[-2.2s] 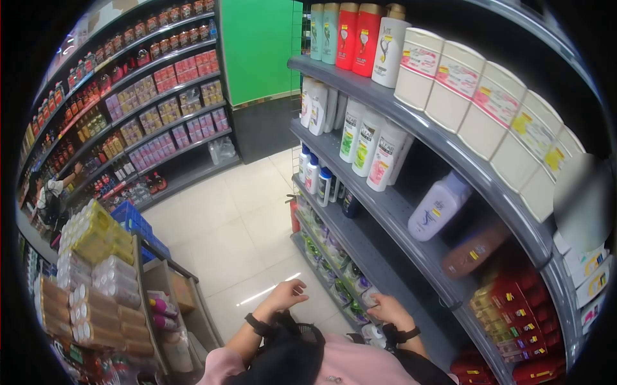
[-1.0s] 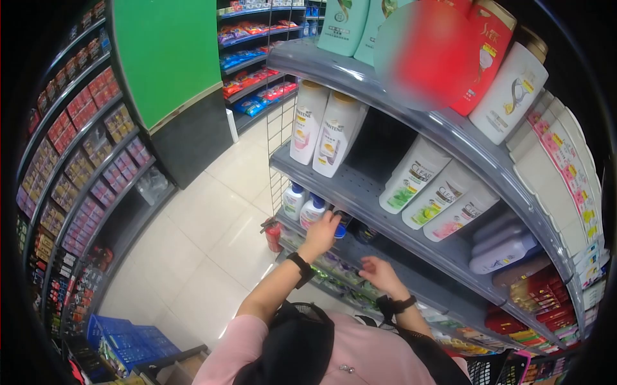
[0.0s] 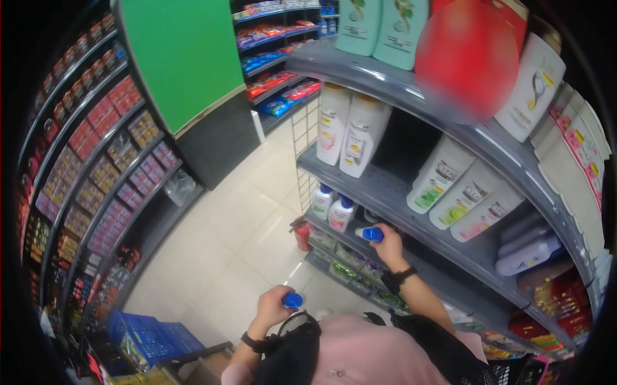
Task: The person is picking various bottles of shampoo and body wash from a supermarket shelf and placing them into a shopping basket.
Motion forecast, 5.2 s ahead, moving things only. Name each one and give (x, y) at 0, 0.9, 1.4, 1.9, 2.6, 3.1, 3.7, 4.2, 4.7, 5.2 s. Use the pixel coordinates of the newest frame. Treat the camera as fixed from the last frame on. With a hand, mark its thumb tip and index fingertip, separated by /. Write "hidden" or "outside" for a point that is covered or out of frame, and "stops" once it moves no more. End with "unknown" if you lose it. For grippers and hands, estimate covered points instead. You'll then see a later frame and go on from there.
white and navy shampoo bottle with blue cap: (293, 301) (465, 344) outside outside hidden hidden (537, 381) (528, 382) (536, 384) hidden
white and navy shampoo bottle with blue cap: (369, 234) (500, 370) outside hidden hidden hidden hidden (542, 380) outside hidden
left hand: (297, 306)/(294, 293) (451, 347)/(462, 337) outside/(502, 379) outside/(515, 384) unknown
right hand: (371, 244)/(376, 227) (475, 374)/(487, 365) outside outside unknown

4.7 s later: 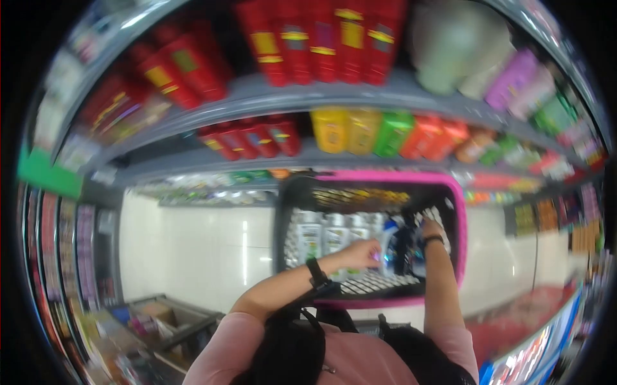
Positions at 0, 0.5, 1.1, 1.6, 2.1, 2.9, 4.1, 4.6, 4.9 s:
white and navy shampoo bottle with blue cap: hidden hidden (105, 182) (105, 182) (105, 182) hidden (100, 182) (98, 190) (104, 197)
white pump bottle with pink label: (106, 185) (106, 185) (106, 185) (106, 185) (106, 185) (106, 185) (104, 182) (102, 184) (95, 195)
left hand: (379, 265)/(379, 253) (210, 290)/(212, 285) (153, 321)/(155, 319) (127, 286)/(130, 286) (111, 247)/(113, 246) (95, 232)/(97, 232) (104, 185)/(99, 178) (102, 187)/(100, 182) (96, 198)/(93, 191)
right hand: (425, 223)/(422, 216) (314, 242)/(322, 221) (151, 280)/(146, 268) (136, 242)/(135, 232) (127, 223)/(128, 215) (100, 182)/(102, 174) (99, 185)/(99, 176) (97, 195)/(97, 187) (102, 201)/(102, 193)

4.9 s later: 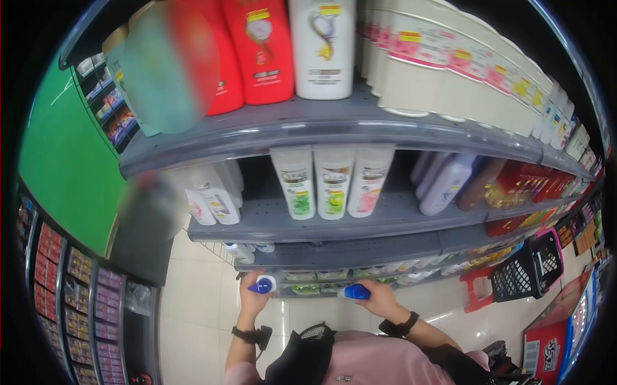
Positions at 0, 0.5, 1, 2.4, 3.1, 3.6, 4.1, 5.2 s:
white and navy shampoo bottle with blue cap: (354, 292) (463, 320) (513, 333) (569, 258) (548, 264) (542, 267) stops
white pump bottle with pink label: (264, 285) (410, 310) (513, 301) (555, 251) (539, 269) (536, 276) stops
left hand: (277, 294)/(265, 277) (427, 323)/(424, 305) (519, 311)/(527, 294) (564, 252)/(563, 243) (549, 261)/(542, 256) (556, 264)/(552, 261) (547, 287)/(542, 284) outside
right hand: (358, 301)/(359, 284) (468, 327)/(473, 314) (518, 337)/(524, 329) (573, 259)/(576, 252) (552, 254)/(550, 251) (548, 262)/(546, 252) (555, 263)/(554, 258) (508, 320)/(502, 312)

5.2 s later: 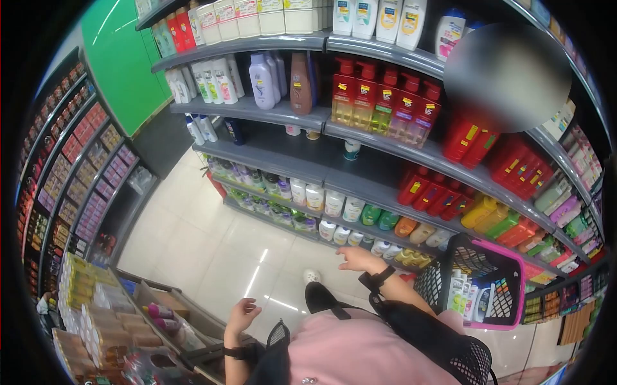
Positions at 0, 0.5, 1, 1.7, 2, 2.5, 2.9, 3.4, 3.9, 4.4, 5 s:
left hand: (260, 309)/(254, 301) (245, 245)/(240, 238) (253, 214)/(250, 209) (248, 177)/(251, 171) (243, 178)/(248, 171) (229, 181)/(234, 175) (230, 184)/(234, 177) (231, 185)/(235, 179) (222, 191)/(225, 185) (208, 197)/(210, 192) (183, 209)/(185, 205)
right hand: (341, 268)/(339, 252) (318, 220)/(318, 210) (320, 201)/(320, 190) (318, 203)/(327, 195) (307, 205)/(318, 199) (296, 194)/(307, 186) (296, 192)/(306, 183) (302, 202)/(311, 194) (290, 206)/(300, 197) (273, 201)/(280, 192) (240, 205)/(245, 195)

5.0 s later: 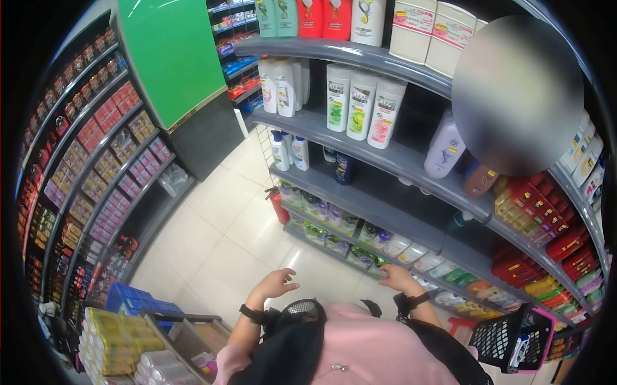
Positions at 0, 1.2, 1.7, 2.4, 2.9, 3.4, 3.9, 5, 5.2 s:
white pump bottle with green label: (280, 152) (280, 152) (280, 152) (278, 156) (270, 163) (236, 271) (260, 255) (424, 301) (459, 321)
white pump bottle with blue top: (301, 153) (301, 153) (301, 153) (299, 161) (298, 167) (337, 245) (357, 262) (476, 343) (483, 365)
left hand: (298, 286)/(293, 275) (266, 290)/(261, 283) (272, 188)/(268, 181) (287, 153)/(277, 142) (276, 164)/(265, 148) (242, 270)/(227, 257) (267, 259)/(252, 241) (436, 315)/(437, 291) (467, 336)/(473, 314)
right hand: (380, 283)/(382, 268) (336, 262)/(335, 250) (301, 195)/(304, 186) (294, 158)/(301, 153) (292, 165)/(295, 154) (332, 250)/(339, 233) (351, 269)/(361, 252) (476, 349)/(486, 341) (483, 371)/(494, 363)

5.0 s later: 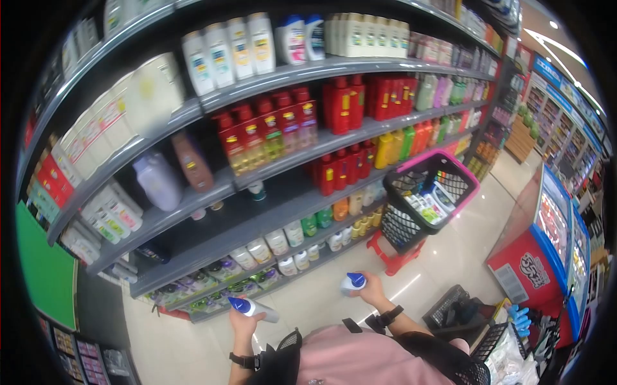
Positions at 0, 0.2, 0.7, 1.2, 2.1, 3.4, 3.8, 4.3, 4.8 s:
white pump bottle with green label: (255, 309) (304, 293) (369, 260) (393, 226) (404, 204) (435, 218) (437, 214) (436, 212) (442, 208)
white pump bottle with blue top: (353, 283) (394, 282) (436, 282) (458, 256) (461, 198) (463, 201) stops
left hand: (265, 313)/(245, 298) (316, 298)/(299, 280) (379, 270)/(369, 248) (402, 233)/(392, 215) (417, 209)/(402, 191) (445, 217)/(431, 209) (448, 216)/(436, 207) (447, 213)/(434, 206) (451, 213)/(439, 203)
right hand: (349, 292)/(353, 276) (391, 292)/(395, 275) (433, 288)/(440, 275) (455, 263)/(460, 251) (462, 205)/(462, 192) (466, 207)/(461, 197) stops

